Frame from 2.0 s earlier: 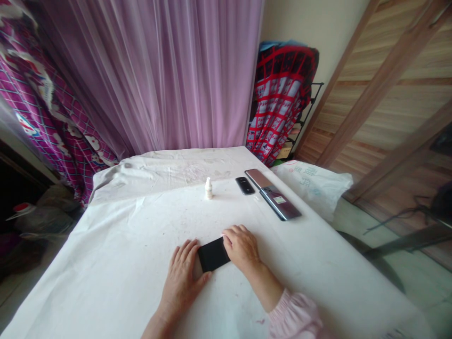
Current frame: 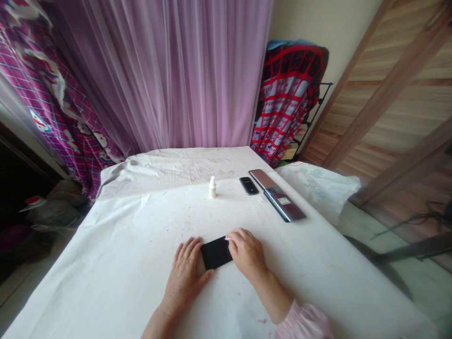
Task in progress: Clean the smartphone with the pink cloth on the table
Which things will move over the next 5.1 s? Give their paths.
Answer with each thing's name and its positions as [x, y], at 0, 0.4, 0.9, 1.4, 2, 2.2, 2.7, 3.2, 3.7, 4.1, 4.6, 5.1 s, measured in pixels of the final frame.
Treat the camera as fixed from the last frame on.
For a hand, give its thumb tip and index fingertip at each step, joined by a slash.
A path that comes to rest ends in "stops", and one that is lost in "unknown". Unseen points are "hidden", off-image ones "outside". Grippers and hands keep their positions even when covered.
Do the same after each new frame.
small pink cloth: [227, 238] [218, 243] [209, 251] [230, 236] [218, 244] [213, 246] [215, 246] [229, 236] [229, 237] [214, 247] [218, 246] [232, 237]
right hand: [233, 239]/[227, 240] [223, 245]/[216, 245] [213, 253]/[208, 254] [236, 237]/[228, 235] [222, 245]/[217, 245] [217, 248]/[212, 250] [219, 246]/[213, 248] [234, 238]/[227, 237] [234, 238]/[228, 238] [218, 249]/[213, 251] [223, 248]/[217, 249] [237, 239]/[230, 239]

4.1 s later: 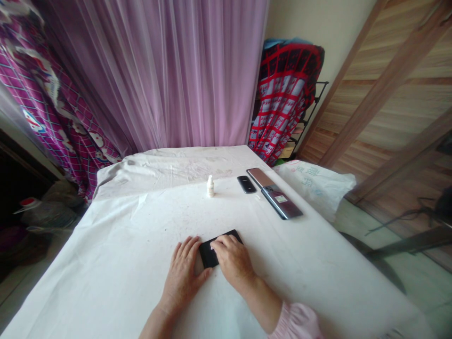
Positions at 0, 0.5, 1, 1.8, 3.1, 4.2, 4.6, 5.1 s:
black-screen smartphone with white back: [220, 249] [220, 248] [220, 249] [221, 248] [220, 249] [211, 242] [212, 245] [213, 247]
small pink cloth: [213, 246] [216, 244] [230, 236] [211, 252] [220, 248] [236, 235] [228, 228] [222, 228]
left hand: [208, 267]/[202, 242] [207, 267]/[202, 242] [208, 266]/[202, 242] [207, 267]/[201, 242] [208, 267]/[201, 242] [205, 261]/[193, 244] [208, 269]/[195, 263] [207, 269]/[206, 251]
right hand: [216, 247]/[211, 249] [221, 246]/[215, 248] [235, 237]/[228, 237] [216, 253]/[209, 254] [225, 250]/[218, 252] [239, 234]/[233, 231] [228, 227]/[225, 225] [225, 229]/[219, 228]

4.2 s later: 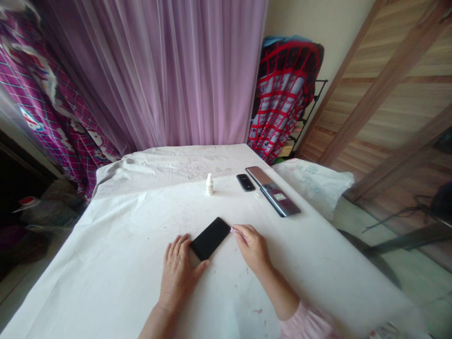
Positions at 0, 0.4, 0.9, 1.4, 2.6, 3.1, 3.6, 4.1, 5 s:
black-screen smartphone with white back: [210, 239] [211, 242] [212, 244] [213, 243] [222, 240] [225, 245] [229, 251] [223, 247] [221, 245]
small pink cloth: [235, 232] [226, 225] [221, 225] [219, 240] [221, 218] [217, 226] [232, 238] [216, 237] [228, 228]
left hand: [204, 258]/[193, 241] [207, 266]/[195, 260] [206, 265]/[205, 248] [206, 265]/[206, 248] [215, 265]/[221, 252] [209, 246]/[212, 235] [210, 256]/[215, 248] [216, 258]/[211, 233] [218, 260]/[207, 239]
right hand: [238, 231]/[231, 228] [227, 224]/[224, 223] [224, 226]/[218, 225] [222, 241]/[215, 242] [220, 212]/[215, 212] [220, 225]/[216, 227] [236, 237]/[230, 239] [218, 236]/[215, 240] [230, 229]/[225, 231]

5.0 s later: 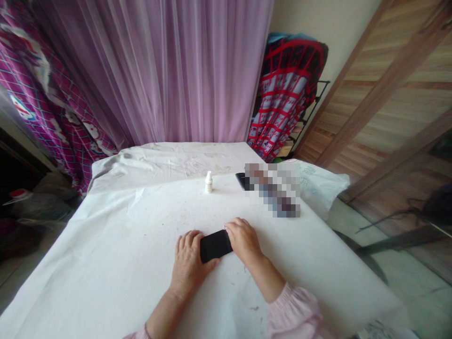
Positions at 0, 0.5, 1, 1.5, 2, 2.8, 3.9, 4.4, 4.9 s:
black-screen smartphone with white back: [219, 243] [219, 244] [218, 244] [218, 244] [219, 244] [218, 240] [219, 240] [215, 234] [216, 232]
small pink cloth: [227, 226] [212, 233] [232, 226] [220, 243] [234, 230] [212, 240] [222, 246] [227, 223] [214, 232]
left hand: [215, 257]/[205, 237] [214, 255]/[205, 237] [215, 256]/[204, 237] [214, 255]/[203, 237] [212, 262]/[205, 243] [213, 260]/[204, 240] [215, 259]/[206, 239] [211, 247]/[207, 240] [207, 243]/[207, 241]
right hand: [228, 227]/[223, 229] [215, 232]/[211, 236] [235, 226]/[230, 227] [224, 244]/[217, 246] [237, 230]/[231, 230] [215, 241]/[209, 243] [227, 246]/[219, 247] [231, 224]/[224, 222] [219, 235]/[211, 231]

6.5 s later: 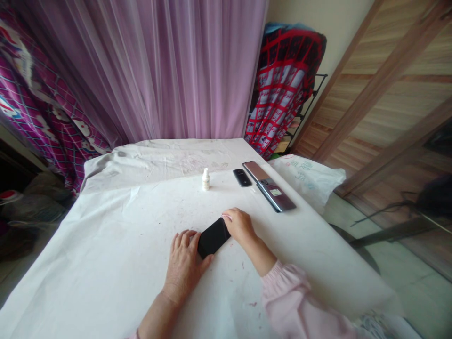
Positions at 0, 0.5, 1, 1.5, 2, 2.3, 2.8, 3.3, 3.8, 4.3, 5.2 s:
black-screen smartphone with white back: [213, 237] [214, 237] [214, 237] [214, 238] [215, 238] [214, 238] [213, 238] [214, 242] [211, 247] stops
small pink cloth: [225, 216] [231, 222] [229, 219] [228, 218] [238, 229] [239, 229] [235, 228] [240, 233] [223, 237] [213, 234] [216, 232]
left hand: [208, 252]/[202, 234] [209, 252]/[202, 235] [208, 252]/[202, 235] [208, 252]/[201, 236] [209, 251]/[201, 235] [211, 262]/[201, 234] [208, 259]/[195, 236] [198, 260]/[194, 236] [187, 254]/[192, 237] [199, 254]/[193, 239] [202, 254]/[195, 241]
right hand: [225, 215]/[220, 217] [232, 222]/[226, 222] [229, 219]/[225, 219] [227, 217]/[222, 217] [237, 229]/[232, 229] [237, 228]/[233, 227] [233, 226]/[230, 224] [237, 221]/[235, 219] [224, 238]/[220, 238] [214, 233]/[208, 236] [213, 232]/[209, 234]

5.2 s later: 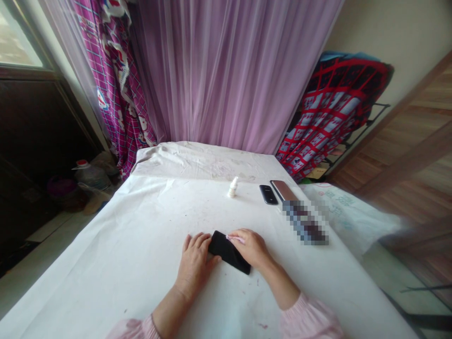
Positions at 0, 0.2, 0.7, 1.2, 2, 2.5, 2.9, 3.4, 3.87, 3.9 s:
black-screen smartphone with white back: [230, 252] [230, 253] [230, 251] [230, 249] [235, 240] [231, 235] stops
small pink cloth: [235, 238] [242, 242] [218, 229] [251, 243] [264, 244] [250, 226] [226, 229] [235, 230] [251, 227] [251, 227]
left hand: [218, 255]/[214, 241] [217, 255]/[214, 239] [215, 252]/[213, 240] [216, 253]/[213, 240] [225, 243]/[216, 241] [214, 238]/[216, 239] stops
right hand: [233, 238]/[228, 238] [238, 241]/[234, 242] [215, 229]/[211, 230] [245, 242]/[243, 242] [266, 233]/[260, 229] [253, 226]/[246, 223] [230, 230]/[221, 228] [239, 233]/[231, 229] [256, 230]/[249, 225] [256, 230]/[248, 225]

